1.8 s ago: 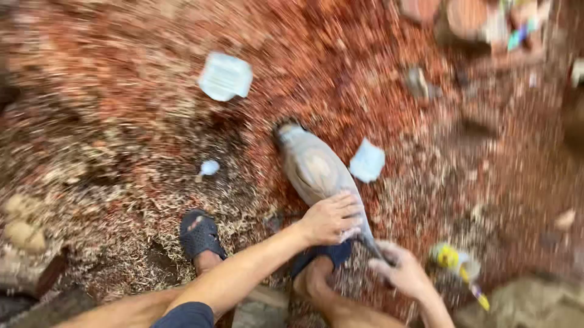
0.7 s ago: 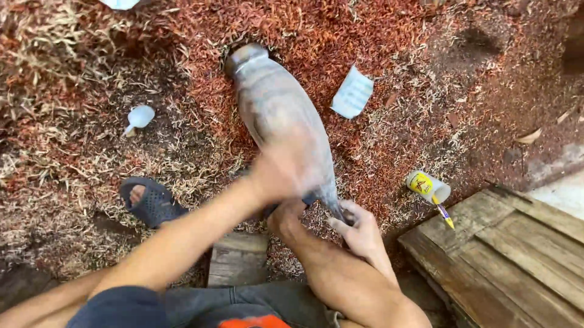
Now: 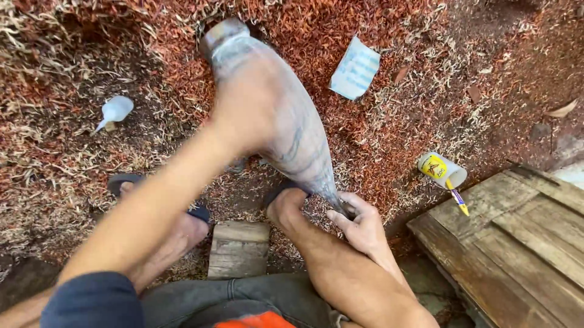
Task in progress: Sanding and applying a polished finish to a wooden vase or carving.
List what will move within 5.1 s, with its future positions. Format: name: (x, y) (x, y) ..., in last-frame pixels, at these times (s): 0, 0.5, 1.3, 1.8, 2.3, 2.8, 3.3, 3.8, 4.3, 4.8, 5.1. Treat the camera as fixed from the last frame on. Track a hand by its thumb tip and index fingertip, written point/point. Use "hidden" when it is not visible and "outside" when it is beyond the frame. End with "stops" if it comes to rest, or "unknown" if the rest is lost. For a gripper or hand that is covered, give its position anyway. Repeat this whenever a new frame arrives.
wooden vase: (278, 111) (270, 114) (269, 111) (279, 115) (268, 117) (273, 117) (284, 117) (272, 109) (268, 111) (276, 119) (275, 113)
small grey sandpaper piece: hidden (298, 207) (298, 193) (254, 92) (303, 203) (304, 203) (305, 203) (305, 203) (283, 155) (257, 96) (268, 119)
left hand: (282, 108)/(278, 96) (313, 193)/(316, 170) (308, 192)/(313, 154) (274, 124)/(274, 105) (318, 197)/(318, 169) (276, 145)/(259, 113) (277, 93)/(273, 78) (316, 201)/(324, 178) (305, 172)/(307, 157) (270, 88)/(269, 60) (275, 127)/(288, 111)
right hand: (330, 214)/(332, 196) (328, 219)/(327, 201) (328, 217)/(325, 201) (326, 220)/(324, 205) (328, 219)/(325, 203) (329, 217)/(325, 200) (327, 220)/(321, 207) (323, 216)/(316, 206) (324, 219)/(317, 208) stops

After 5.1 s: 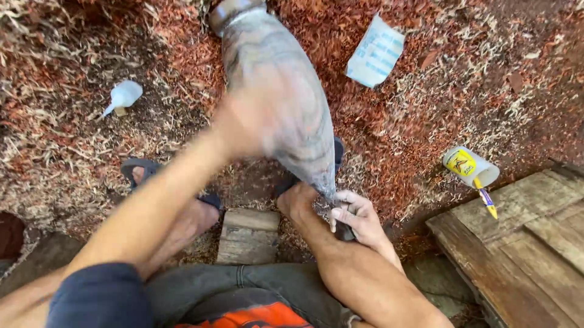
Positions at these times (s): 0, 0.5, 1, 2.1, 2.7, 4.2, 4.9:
wooden vase: (285, 96) (286, 98) (267, 100) (275, 100) (285, 104) (274, 100) (264, 99)
small grey sandpaper piece: (273, 103) (289, 142) (304, 176) (297, 167) hidden (308, 194) hidden
left hand: (282, 111)/(297, 94) (292, 85)/(281, 50) (312, 186)/(321, 155) (309, 196)/(316, 154) (278, 124)/(290, 99) (306, 198)/(324, 173) (301, 129)/(303, 104)
right hand: (333, 208)/(330, 198) (332, 209)/(327, 199) (327, 207)/(325, 193) (328, 206)/(328, 187) (329, 209)/(330, 190) (330, 206)/(332, 185) (327, 206)/(328, 189)

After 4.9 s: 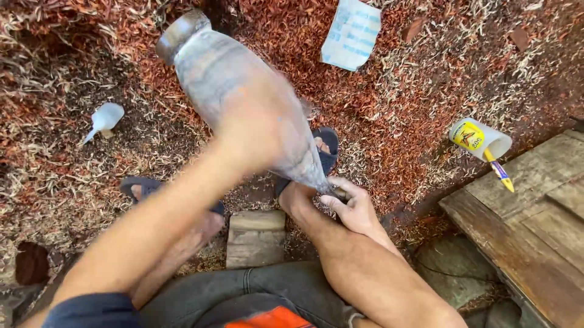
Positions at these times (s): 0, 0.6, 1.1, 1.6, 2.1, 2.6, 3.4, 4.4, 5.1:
wooden vase: (246, 98) (267, 96) (261, 105) (267, 102) (280, 104) (269, 99) (270, 104) (271, 101) (263, 98)
small grey sandpaper piece: hidden hidden hidden hidden hidden hidden (200, 69) (255, 147) (259, 159)
left hand: (280, 125)/(279, 98) (252, 123)/(259, 100) (278, 155)/(278, 129) (298, 173)/(283, 133) (253, 107)/(223, 68) (287, 130)/(244, 87) (218, 77)/(203, 57) (269, 132)/(249, 150) (279, 143)/(257, 152)
right hand: (323, 200)/(323, 182) (327, 200)/(329, 178) (328, 201)/(329, 178) (330, 200)/(332, 175) (330, 200)/(333, 173) (328, 196)/(331, 169) (326, 197)/(329, 171) (316, 199)/(311, 188) (297, 176)/(298, 156)

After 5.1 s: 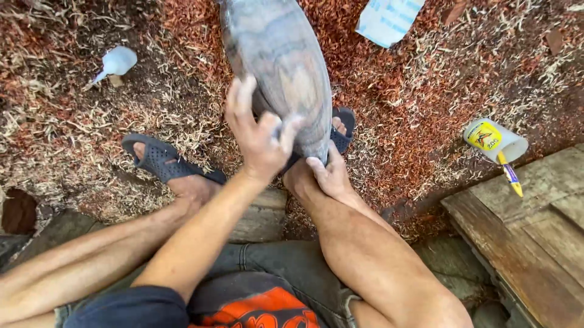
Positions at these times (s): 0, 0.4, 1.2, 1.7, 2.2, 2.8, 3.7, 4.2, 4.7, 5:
small grey sandpaper piece: (276, 129) (258, 109) (241, 44) (269, 111) (280, 126) (246, 73) (281, 102) (225, 50) (258, 107) (279, 118)
left hand: (300, 115)/(275, 122) (289, 94)/(260, 104) (269, 41)/(237, 39) (290, 92)/(268, 93) (298, 102)/(278, 108) (271, 65)/(254, 73) (303, 91)/(277, 103) (264, 69)/(230, 67) (284, 93)/(255, 108) (288, 92)/(259, 94)
right hand: (308, 156)/(310, 135) (308, 158)/(311, 133) (309, 157)/(311, 137) (307, 151)/(312, 131) (311, 150)/(314, 131) (309, 151)/(312, 133) (309, 152)/(314, 132) (307, 151)/(332, 121) (307, 152)/(334, 121) (304, 150)/(325, 122)

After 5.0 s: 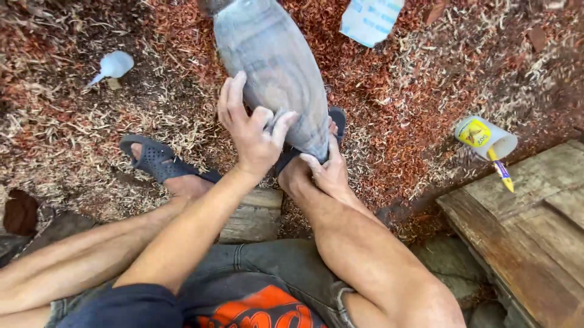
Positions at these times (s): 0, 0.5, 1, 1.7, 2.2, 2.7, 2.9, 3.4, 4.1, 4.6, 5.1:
wooden vase: (272, 73) (294, 70) (282, 73) (278, 69) (295, 76) (275, 68) (269, 68) (260, 71) (248, 73) (250, 74) (257, 68)
small grey sandpaper piece: (273, 122) (235, 56) (276, 107) (302, 122) (248, 31) (269, 94) (276, 115) (296, 174) (293, 161) hidden hidden
left hand: (281, 97)/(254, 100) (251, 38)/(242, 63) (293, 91)/(269, 108) (288, 87)/(272, 73) (279, 36)/(258, 26) unknown
right hand: (300, 154)/(321, 126) (304, 156)/(320, 131) (305, 155)/(323, 131) (307, 156)/(326, 130) (313, 155)/(326, 131) (298, 157)/(298, 136) (293, 171)/(290, 160) (299, 197)/(284, 165) (286, 203)/(275, 189) (285, 201)/(271, 199) (297, 200)/(279, 187)

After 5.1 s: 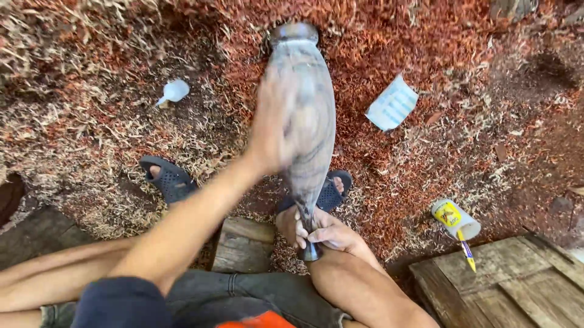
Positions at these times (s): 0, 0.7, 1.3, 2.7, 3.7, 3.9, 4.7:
wooden vase: (305, 122) (311, 120) (309, 122) (307, 115) (319, 132) (312, 119) (310, 117)
small grey sandpaper piece: hidden hidden (317, 188) (318, 184) (298, 59) (313, 194) (295, 165)
left hand: (310, 126)/(294, 79) (309, 113)/(285, 68) (325, 209)/(329, 167) (330, 189)/(318, 138) (336, 105)/(333, 80) (319, 226)/(336, 181) (321, 218)/(315, 170)
right hand: (314, 236)/(297, 222) (318, 233)/(307, 234) (324, 226)/(312, 228) (331, 219)/(320, 214) (319, 223)/(311, 208) (319, 218)/(314, 200) (320, 225)/(311, 224)

